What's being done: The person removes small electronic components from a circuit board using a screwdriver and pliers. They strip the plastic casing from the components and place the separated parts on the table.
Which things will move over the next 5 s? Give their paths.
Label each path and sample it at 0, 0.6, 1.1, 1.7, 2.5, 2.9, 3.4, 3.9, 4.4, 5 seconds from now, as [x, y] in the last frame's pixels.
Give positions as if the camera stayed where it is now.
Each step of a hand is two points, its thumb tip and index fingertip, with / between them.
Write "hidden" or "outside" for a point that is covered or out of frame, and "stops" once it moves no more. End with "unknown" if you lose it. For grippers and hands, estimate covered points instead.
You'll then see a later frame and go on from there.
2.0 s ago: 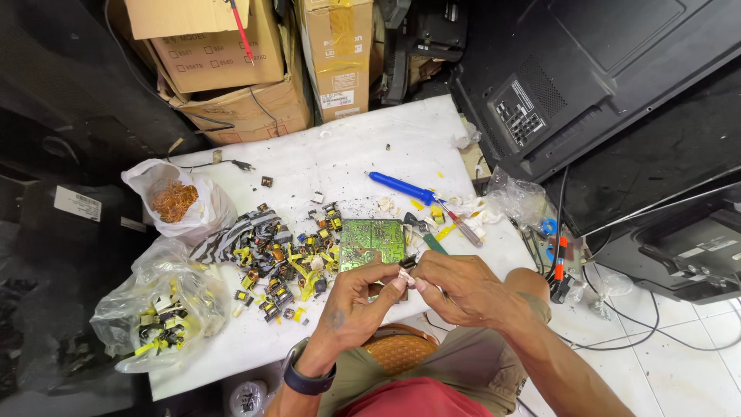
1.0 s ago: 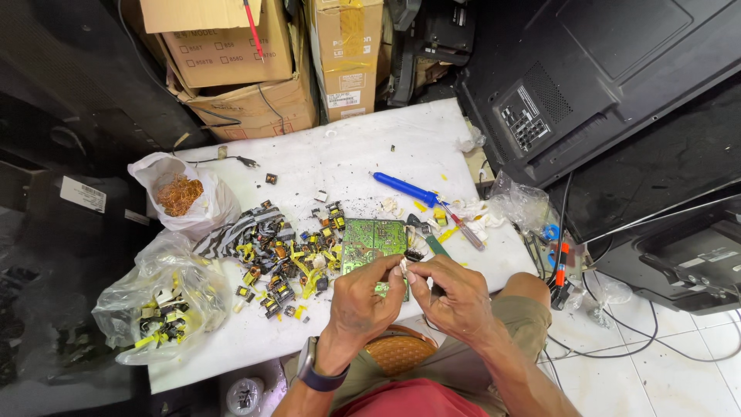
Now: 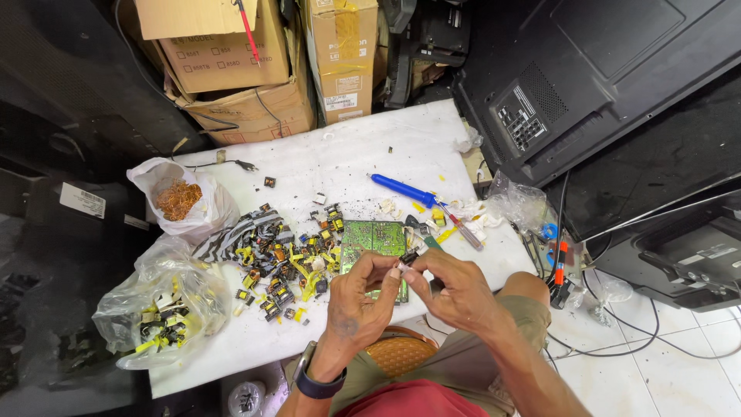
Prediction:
small black transformer with copper winding: [406, 262] [413, 269] [409, 279] [402, 276] [409, 292] [405, 291] [417, 281] [409, 283] [400, 279] [397, 265]
strip of off-white insulating tape: [402, 269] [409, 283] [416, 296] [406, 294] [409, 310] [420, 302] [428, 299] [435, 290] [414, 283] [418, 272]
small grey cutter blade: hidden hidden hidden [448, 296] [454, 311] [467, 312] [461, 303] [455, 294] [450, 286] [454, 295]
left hand: [398, 272]/[396, 268] [410, 279]/[422, 249] [408, 286]/[415, 274] [399, 279]/[406, 272] [403, 290]/[413, 293] [399, 285]/[412, 287] [415, 292]/[414, 276] [405, 289]/[409, 278] [393, 282]/[405, 277] [402, 275]/[401, 254]
right hand: [407, 275]/[413, 276] [423, 286]/[435, 292] [428, 292]/[436, 300] [417, 298]/[418, 285] [422, 301]/[427, 319] [436, 292]/[437, 306] [444, 291]/[441, 303] [455, 276]/[443, 292] [422, 278]/[417, 274] [424, 277]/[420, 269]

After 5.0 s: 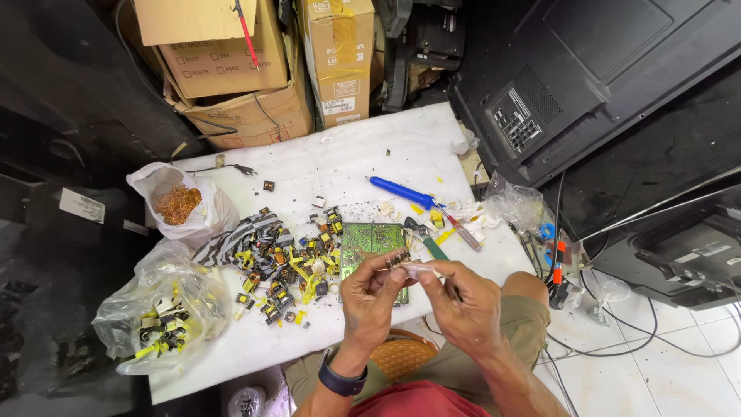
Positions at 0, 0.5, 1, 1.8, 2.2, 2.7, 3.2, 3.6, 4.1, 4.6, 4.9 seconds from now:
small black transformer with copper winding: [397, 263] [352, 273] [383, 259] [383, 258] [383, 262] [386, 264] [385, 266] [390, 266] [399, 261] stops
strip of off-white insulating tape: [418, 270] [539, 216] [487, 208] [417, 197] stops
small grey cutter blade: [454, 292] [566, 240] hidden hidden hidden hidden hidden hidden [435, 264] [432, 268] [438, 260]
left hand: [403, 273]/[401, 252] [342, 269]/[349, 278] [383, 267]/[389, 258] [380, 263]/[375, 245] [383, 263]/[385, 250] [380, 265]/[382, 266] [381, 268]/[375, 266] [381, 268]/[381, 268] [396, 269]/[394, 257] [384, 263]/[386, 252] [378, 259]/[387, 243]
right hand: [424, 274]/[420, 267] [538, 212]/[547, 206] [407, 269]/[405, 251] [396, 268]/[396, 265] [395, 262]/[395, 262] [395, 272]/[395, 271] [396, 277]/[395, 273] [399, 276]/[402, 271] [410, 253]/[412, 259] [407, 257]/[404, 258] [411, 251]/[405, 255]

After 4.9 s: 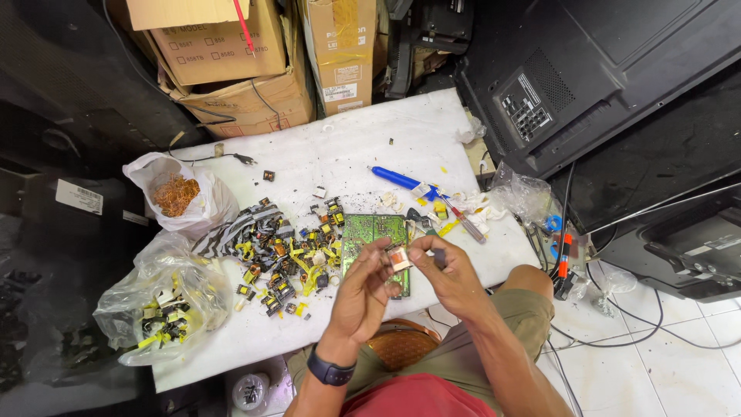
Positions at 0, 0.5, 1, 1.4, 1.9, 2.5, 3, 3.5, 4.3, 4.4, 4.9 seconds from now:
small black transformer with copper winding: [396, 257] [399, 252] [394, 252] [404, 264] [399, 259] [396, 257] [393, 254] [398, 260] [393, 288] [402, 289] [420, 274]
small grey cutter blade: [440, 257] [432, 267] [423, 280] [444, 274] [441, 271] [438, 267] hidden hidden hidden hidden hidden
left hand: [378, 255]/[387, 238] [401, 265]/[392, 245] [381, 253]/[392, 241] [383, 255]/[372, 224] [383, 255]/[394, 248] [379, 252]/[395, 250] [391, 258]/[385, 236] [392, 256]/[392, 247] [394, 284]/[394, 277] [401, 286]/[404, 279] [423, 276]/[422, 271]
right hand: [412, 248]/[406, 252] [413, 254]/[414, 245] [409, 257]/[398, 243] [419, 258]/[411, 252] [403, 277]/[409, 254] [409, 257]/[401, 245] [399, 258]/[404, 247] [406, 259]/[405, 258] [439, 254]/[444, 249] [443, 250]/[448, 244] [438, 256]/[449, 237]

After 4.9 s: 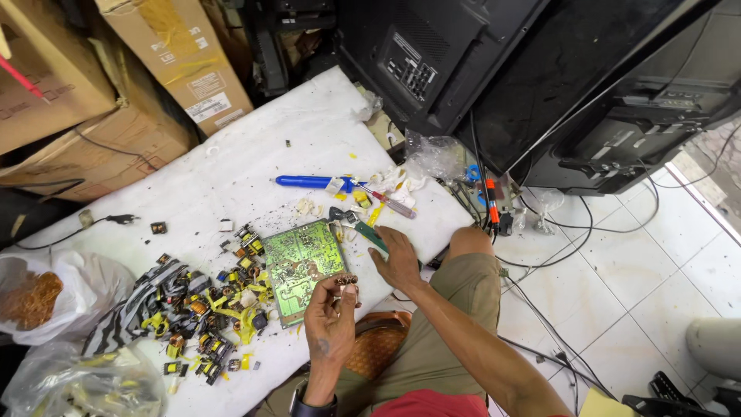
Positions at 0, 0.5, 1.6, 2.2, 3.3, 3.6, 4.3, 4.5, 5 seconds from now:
small black transformer with copper winding: [347, 286] [396, 263] [351, 307] [334, 286] [336, 294] [330, 294] [331, 290] [319, 292] [332, 298]
red screwdriver with clear handle: [389, 203] [389, 203] [389, 207] [387, 291] [384, 308] [391, 298] [367, 323] [364, 327] [361, 314]
left hand: [350, 288]/[349, 281] [397, 271]/[396, 255] [344, 301]/[344, 307] [327, 286]/[333, 285] [340, 301]/[335, 274] [338, 298]/[331, 277] [336, 297]/[326, 284] [325, 297]/[317, 289] [340, 303]/[332, 293]
right hand: [372, 250]/[376, 226] [402, 240]/[391, 232] [385, 211]/[389, 196] [388, 295]/[374, 282] [383, 316]/[372, 293] [390, 311]/[381, 282] [360, 333]/[350, 300] [359, 340]/[349, 307] [354, 325]/[348, 297]

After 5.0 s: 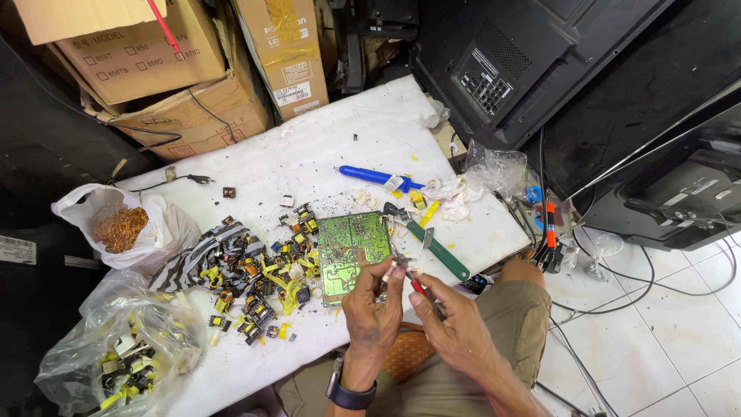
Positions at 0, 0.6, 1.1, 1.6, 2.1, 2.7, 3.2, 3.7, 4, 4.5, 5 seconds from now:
small black transformer with copper winding: [394, 269] [394, 286] [412, 285] [353, 255] [359, 254] [379, 262] [392, 262] [391, 273] [393, 258] [395, 250] [400, 247]
red screwdriver with clear handle: [420, 290] [432, 293] [420, 292] [417, 330] [441, 317] [433, 292] [420, 269] [419, 260] [422, 261] [423, 262] [431, 258]
left hand: [402, 275]/[393, 265] [391, 299]/[393, 286] [396, 292]/[401, 277] [350, 256]/[357, 255] [357, 254]/[365, 253] [380, 264]/[380, 259] [389, 269]/[383, 259] [379, 262]/[386, 271] [386, 265]/[382, 258] [390, 256]/[388, 246] [394, 256]/[396, 246]
right hand: [413, 297]/[407, 274] [442, 304]/[412, 270] [417, 303]/[404, 261] [410, 318]/[394, 318] [431, 300]/[434, 307] [430, 277]/[408, 273] [398, 266]/[397, 262] [398, 260]/[400, 263] [404, 254]/[404, 259] [405, 257]/[407, 254] [410, 251]/[412, 253]

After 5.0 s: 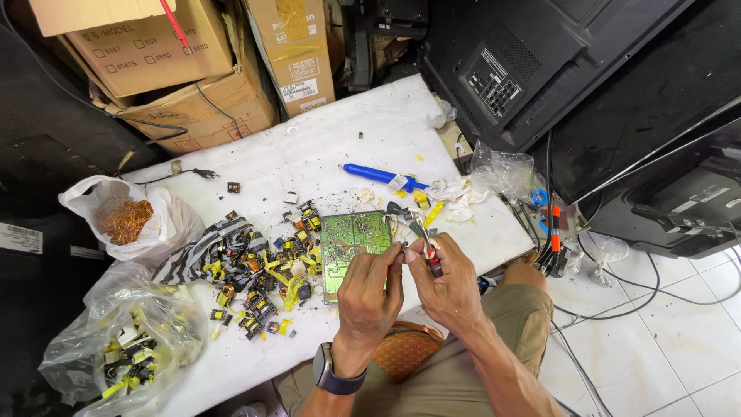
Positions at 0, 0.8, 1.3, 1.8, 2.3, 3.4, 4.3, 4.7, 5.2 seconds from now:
small black transformer with copper winding: [403, 248] [406, 236] [408, 232] [408, 226] [411, 224] [415, 223] [418, 223] [423, 216] [424, 220]
red screwdriver with clear handle: [433, 259] [432, 242] [435, 240] [434, 233] [437, 233] [441, 234] [442, 238] [449, 220] [448, 232]
left hand: [396, 256]/[399, 246] [401, 245]/[404, 234] [403, 241]/[403, 230] [405, 238]/[406, 227] [409, 236]/[409, 223] [412, 235]/[412, 219] [417, 229]/[417, 218] stops
right hand: [412, 252]/[414, 254] [418, 234]/[417, 234] [419, 228]/[428, 237] [418, 225]/[422, 222] [421, 224]/[424, 218] [424, 226]/[429, 224] [423, 231]/[424, 224] [430, 214]/[435, 207] [428, 223]/[431, 217]

